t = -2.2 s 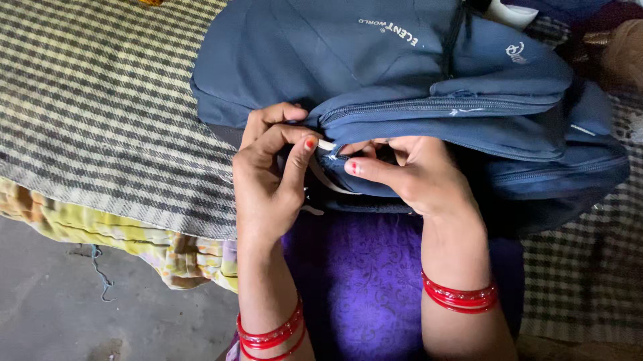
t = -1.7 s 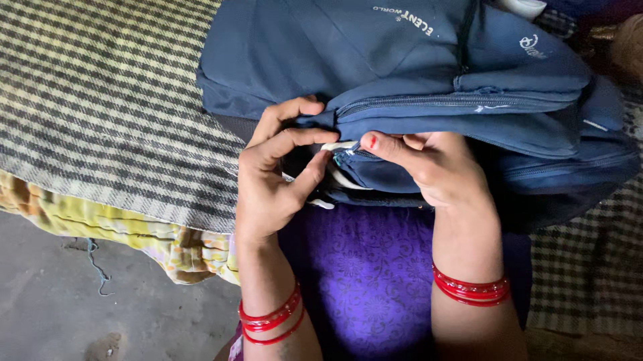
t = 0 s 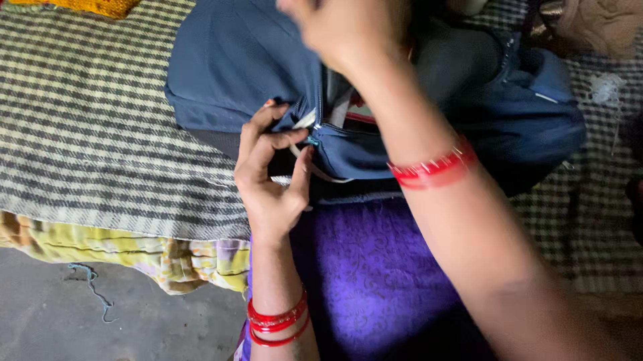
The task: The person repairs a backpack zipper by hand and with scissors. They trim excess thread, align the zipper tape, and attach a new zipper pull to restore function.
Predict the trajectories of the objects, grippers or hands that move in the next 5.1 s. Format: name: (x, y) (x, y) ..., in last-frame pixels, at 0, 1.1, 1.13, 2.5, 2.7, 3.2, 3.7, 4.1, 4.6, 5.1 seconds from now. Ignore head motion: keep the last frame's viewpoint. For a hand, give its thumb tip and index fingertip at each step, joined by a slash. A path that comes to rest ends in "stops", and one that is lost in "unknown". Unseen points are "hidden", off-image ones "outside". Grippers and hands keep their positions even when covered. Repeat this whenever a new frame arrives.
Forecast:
blue backpack: (367, 90) (377, 72) (377, 70) (335, 86) (334, 89) (330, 91) stops
yellow-handled scissors: hidden (528, 165) (528, 162) (372, 179) (367, 181) (368, 175) (379, 170) (378, 172) (377, 172) (364, 172)
left hand: (309, 152)/(303, 136) (316, 120)/(313, 117) (317, 123)/(313, 121) (320, 162)/(280, 144) (302, 155)/(283, 147) (320, 164)/(277, 135) (305, 169)/(283, 142) (309, 170)/(288, 143) (310, 169)/(287, 145) (308, 167)/(290, 152)
right hand: outside/(315, 6) (519, 177)/(531, 160) (512, 175)/(527, 163) (372, 212)/(395, 189) (370, 203)/(387, 199) (365, 199)/(392, 195) (387, 192)/(412, 188) (391, 182)/(400, 188) (396, 185)/(391, 189) (376, 197)/(376, 186)

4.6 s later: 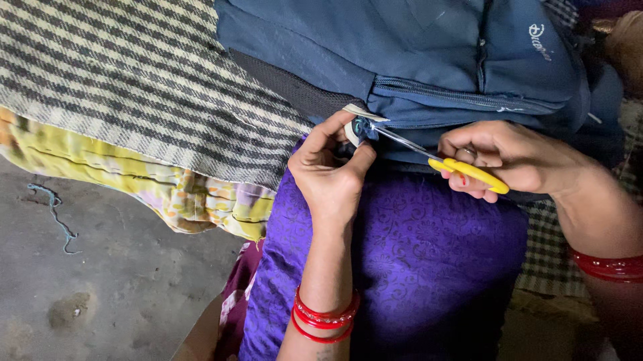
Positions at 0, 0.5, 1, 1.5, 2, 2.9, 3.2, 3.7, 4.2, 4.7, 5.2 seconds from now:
blue backpack: (418, 68) (418, 65) (416, 66) (416, 68) (424, 60) (433, 63) (441, 65) (450, 60) (463, 63) (464, 64) (466, 68)
yellow-handled scissors: (442, 161) (420, 159) (408, 169) (402, 167) (402, 164) (399, 167) (403, 170) (401, 172) stops
left hand: (369, 145)/(353, 113) (367, 141)/(353, 121) (368, 144)/(355, 128) (367, 142)/(355, 127) (370, 142)/(358, 121) (368, 139)/(362, 129) (369, 140)/(361, 129) (371, 145)/(361, 128) (375, 148)/(370, 117) (375, 149)/(369, 125) (372, 151)/(366, 124)
right hand: (462, 178)/(453, 182) (431, 187)/(428, 176) (398, 202)/(412, 183) (395, 200)/(417, 189) (393, 196)/(410, 184) (385, 192)/(411, 186) (392, 192)/(412, 189) (408, 192)/(430, 182) (395, 199)/(432, 187) (400, 202)/(404, 196) (404, 201)/(409, 195)

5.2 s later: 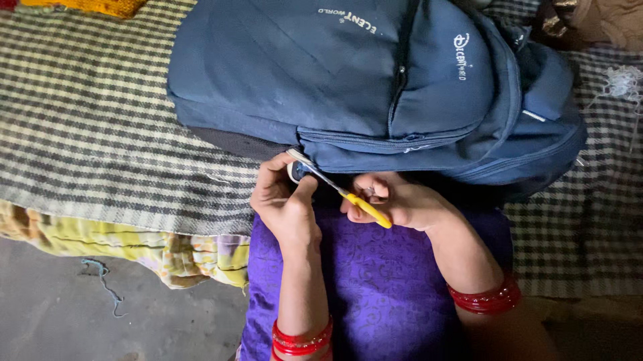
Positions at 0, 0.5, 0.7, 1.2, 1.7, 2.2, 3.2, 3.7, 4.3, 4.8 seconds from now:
blue backpack: (374, 88) (370, 92) (369, 92) (367, 92) (370, 93) (371, 92) (365, 96) (366, 99) (363, 97) (360, 99)
yellow-handled scissors: (345, 194) (343, 196) (343, 195) (343, 194) (343, 194) (344, 194) (340, 199) (366, 187) (361, 205) (363, 198)
left hand: (311, 177)/(297, 156) (311, 178)/(295, 157) (314, 178)/(296, 155) (311, 179)/(296, 154) (314, 177)/(297, 151) (316, 178)/(298, 154) (315, 185)/(305, 159) (319, 171)/(295, 167) (308, 179)/(298, 176) (316, 179)/(298, 155)
right hand: (350, 216)/(359, 209) (348, 221)/(378, 202) (346, 221)/(367, 211) (356, 209)/(359, 205) (345, 217)/(376, 200) (346, 216)/(372, 206) (361, 180)/(349, 206) (360, 214)/(352, 200) (373, 231)/(365, 223) (370, 218)/(363, 213)

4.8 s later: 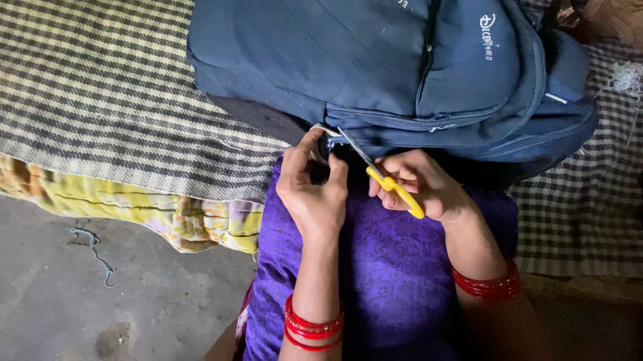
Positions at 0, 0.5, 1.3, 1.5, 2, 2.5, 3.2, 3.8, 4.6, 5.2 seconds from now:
yellow-handled scissors: (383, 178) (380, 175) (370, 100) (384, 118) (372, 231) stops
left hand: (335, 157)/(319, 130) (330, 146)/(317, 138) (340, 169)/(333, 162) (336, 163)/(328, 155) (336, 161)/(330, 147) (338, 163)/(329, 150) (338, 162)/(327, 157) (336, 160)/(331, 153) (330, 157)/(330, 153) (334, 164)/(325, 158)
right hand: (388, 200)/(380, 194) (379, 199)/(375, 192) (349, 129)/(362, 127) (357, 145)/(360, 141) (387, 207)/(383, 199) (339, 155)/(346, 154) (348, 157)/(352, 151) (355, 147)/(354, 144) (354, 147)/(354, 150) (351, 140)/(352, 159)

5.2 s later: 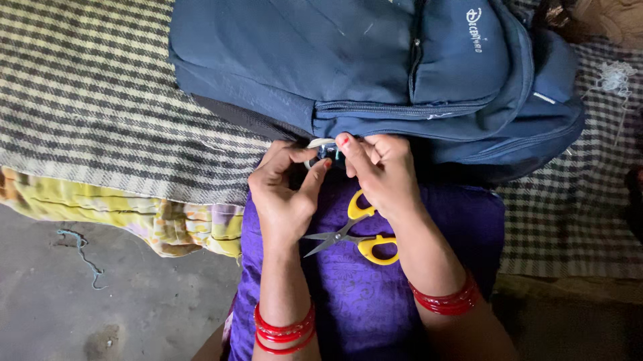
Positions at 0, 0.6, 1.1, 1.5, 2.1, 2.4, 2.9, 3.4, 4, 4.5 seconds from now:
left hand: (324, 163)/(315, 156) (316, 155)/(316, 149) (318, 155)/(311, 157) (314, 154)/(310, 150) (319, 153)/(312, 154) (306, 152)/(307, 152) (229, 165)/(181, 151) (317, 159)/(310, 151) (321, 156)/(314, 146) (281, 160)/(283, 165)
right hand: (342, 138)/(343, 158) (336, 148)/(335, 142) (338, 145)/(337, 145) (339, 145)/(339, 147) (341, 146)/(338, 145) (340, 146)/(340, 148) (343, 145)/(345, 153) (333, 149)/(333, 140) (339, 147)/(340, 140) (341, 144)/(340, 148)

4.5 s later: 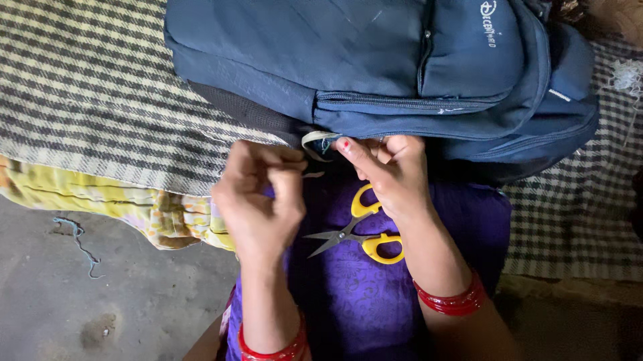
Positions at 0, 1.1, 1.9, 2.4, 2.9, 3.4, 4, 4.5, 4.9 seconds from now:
blue backpack: (380, 66) (383, 59) (399, 47) (400, 50) (397, 52) (392, 52) (390, 56) stops
left hand: (281, 158)/(282, 163) (321, 154)/(319, 154) (330, 154)/(322, 154) (324, 159)/(322, 160) (242, 162)/(247, 162) (320, 168)/(319, 153) (307, 151)/(306, 141) (322, 166)/(311, 152) (324, 159)/(310, 155)
right hand: (345, 142)/(344, 145) (338, 140)/(350, 155) (342, 154)/(343, 147) (339, 153)/(340, 145) (348, 141)/(350, 149) (338, 149)/(345, 155) (332, 160)/(334, 148) (331, 167)/(336, 172) (348, 171)/(349, 168)

